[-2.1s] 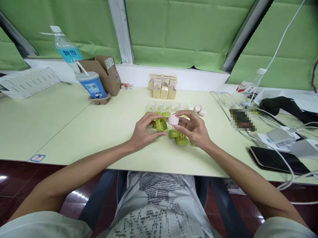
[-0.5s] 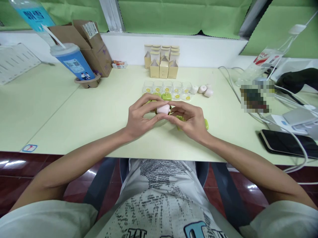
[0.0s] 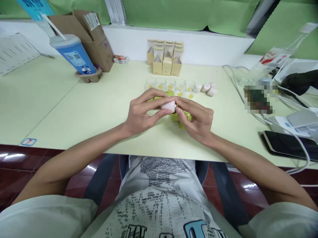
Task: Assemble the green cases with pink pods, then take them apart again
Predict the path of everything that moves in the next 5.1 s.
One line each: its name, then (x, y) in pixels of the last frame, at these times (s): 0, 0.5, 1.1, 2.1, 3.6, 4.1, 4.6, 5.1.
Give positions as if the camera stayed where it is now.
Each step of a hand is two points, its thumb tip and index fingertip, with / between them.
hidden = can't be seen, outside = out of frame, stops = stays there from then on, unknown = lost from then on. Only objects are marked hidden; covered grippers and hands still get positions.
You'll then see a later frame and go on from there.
green case: (173, 109) (174, 105) (180, 127) (173, 99) hidden hidden hidden hidden
green case: hidden hidden (185, 96) (186, 100) (188, 101) (184, 95) (170, 95) (170, 101)
pink pod: (212, 91) (212, 91) (212, 91) (212, 91) (214, 92) (225, 71) (186, 95) (180, 101)
left hand: (172, 114)/(178, 101) (172, 116)/(172, 95) (175, 134)/(179, 130) (172, 105)/(180, 96) (179, 104)/(186, 103) (186, 101)/(188, 101) (176, 102)/(172, 82) (180, 107)/(178, 93)
right hand: (176, 110)/(169, 101) (172, 115)/(170, 95) (209, 81)/(202, 82) (185, 100)/(184, 101) (211, 96)/(211, 91) (221, 71)/(219, 63) (185, 102)/(188, 88) (182, 107)/(180, 96)

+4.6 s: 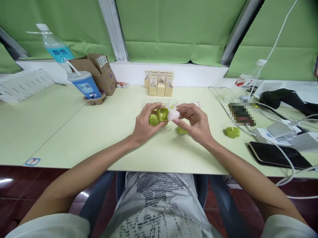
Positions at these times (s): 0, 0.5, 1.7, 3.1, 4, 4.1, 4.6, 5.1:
green case: (162, 115) (163, 120) (163, 120) (163, 122) (174, 124) (175, 122) (176, 121) (176, 118)
pink pod: (173, 115) (170, 120) (170, 121) (170, 119) (169, 119) (170, 120) (172, 121) (169, 117)
left hand: (167, 120)/(163, 105) (171, 124)/(167, 113) (175, 131)/(171, 115) (175, 131)/(169, 114) (174, 127)/(174, 115) (175, 127)/(175, 116) (175, 127)/(177, 117) (172, 128)/(172, 109)
right hand: (173, 121)/(175, 110) (170, 125)/(170, 116) (171, 123)/(172, 117) (171, 122)/(172, 116) (175, 124)/(174, 116) (175, 124)/(175, 116) (176, 125)/(176, 118) (168, 130)/(172, 111)

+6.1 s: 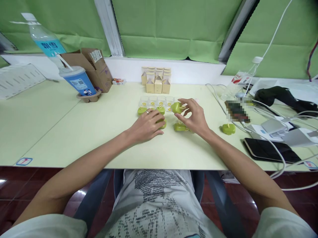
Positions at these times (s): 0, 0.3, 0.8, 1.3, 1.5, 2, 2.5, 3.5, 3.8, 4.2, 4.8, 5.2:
green case: (163, 124) (163, 124) (163, 124) (163, 124) (163, 124) (159, 117) stops
green case: (176, 107) (172, 112) (169, 112) (169, 111) (169, 112) hidden hidden hidden hidden hidden hidden hidden
green case: hidden hidden (153, 125) (151, 123) (151, 123) (151, 119) stops
left hand: (164, 129)/(164, 125) (161, 118)/(162, 120) (161, 113)/(161, 114) (154, 130)/(150, 125) (153, 122)/(150, 123) (151, 113)/(149, 114) (152, 112)/(151, 114) (152, 111)/(153, 113) (144, 111)/(153, 114) (150, 108)/(151, 110) (149, 112)/(147, 111) (142, 127)/(143, 120)
right hand: (175, 114)/(176, 103) (174, 116)/(170, 109) (172, 113)/(167, 110) (171, 111)/(167, 106) (167, 111)/(164, 110) (165, 119)/(161, 117) (162, 122)/(159, 116) stops

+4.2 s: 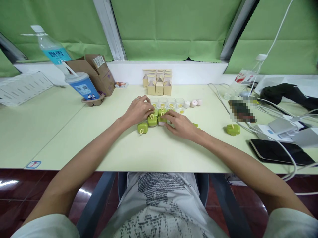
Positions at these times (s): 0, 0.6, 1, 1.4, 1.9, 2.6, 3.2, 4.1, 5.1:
green case: (182, 128) (182, 128) (182, 128) (182, 128) (182, 128) (182, 128) (182, 128) (184, 128) (159, 119)
pink pod: (199, 102) (199, 102) (199, 102) (199, 102) (199, 102) (199, 102) (199, 102) (201, 104) (165, 115)
green case: (143, 128) (143, 128) (143, 125) (142, 121) (143, 121) (142, 122) (142, 120) (142, 121) hidden
left hand: (151, 110)/(153, 112) (150, 114)/(149, 113) (144, 130)/(145, 122) (141, 125)/(143, 120) (141, 124)/(143, 116) (144, 127)/(140, 113) (143, 123)/(142, 117) (179, 128)/(195, 125) (167, 133)/(159, 112)
right hand: (166, 123)/(160, 119) (165, 124)/(161, 119) (165, 124)/(161, 120) (163, 126)/(160, 120) (165, 122)/(159, 116) (203, 100)/(200, 100) (208, 101)/(206, 103) (199, 105)/(200, 99) (167, 125)/(167, 111)

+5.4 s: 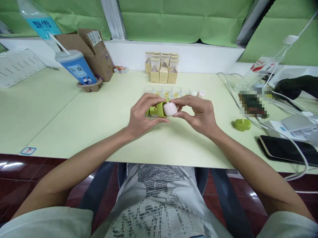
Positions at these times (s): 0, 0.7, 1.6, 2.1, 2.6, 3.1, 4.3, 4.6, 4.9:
green case: (161, 110) (162, 110) (162, 112) (165, 110) (172, 107) (171, 111) (178, 109) (176, 109) (175, 111)
left hand: (171, 124)/(165, 101) (171, 127)/(169, 101) (171, 128)/(166, 104) (170, 117)/(168, 98) (171, 116)/(176, 101) (172, 117)/(173, 103) (164, 114)/(170, 110) (165, 116)/(171, 112) (164, 116)/(171, 112)
right hand: (172, 116)/(169, 104) (173, 117)/(170, 104) (171, 118)/(170, 108) (172, 112)/(171, 101) (175, 109)/(171, 105) (174, 113)/(171, 108) (178, 114)/(175, 107) (177, 115)/(173, 108) (179, 107)/(179, 100)

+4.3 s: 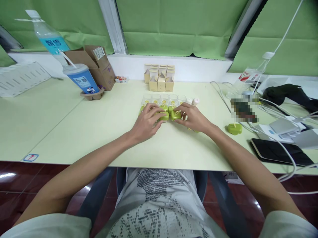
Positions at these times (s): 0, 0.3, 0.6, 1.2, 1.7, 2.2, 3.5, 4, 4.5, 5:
green case: hidden hidden (195, 130) (173, 126) (164, 114) (161, 113) (160, 116) (161, 119) stops
pink pod: (195, 102) (195, 102) (195, 102) (195, 102) (195, 102) (177, 101) (165, 115) (167, 117) (165, 117) (162, 116)
left hand: (162, 120)/(167, 116) (163, 122)/(168, 118) (162, 122)/(168, 118) (174, 133)/(179, 119) (163, 119)/(169, 105) (167, 121)/(161, 103) (169, 126)/(164, 108) (171, 129)/(165, 111) (170, 131)/(162, 112) (169, 126)/(167, 110)
right hand: (175, 120)/(172, 113) (174, 121)/(170, 114) (175, 114)/(175, 107) (171, 123)/(175, 126) (193, 102)/(196, 100) (177, 108)/(178, 96) (172, 116)/(165, 110) (171, 121)/(166, 114) (166, 123)/(167, 113) (168, 120)/(166, 111)

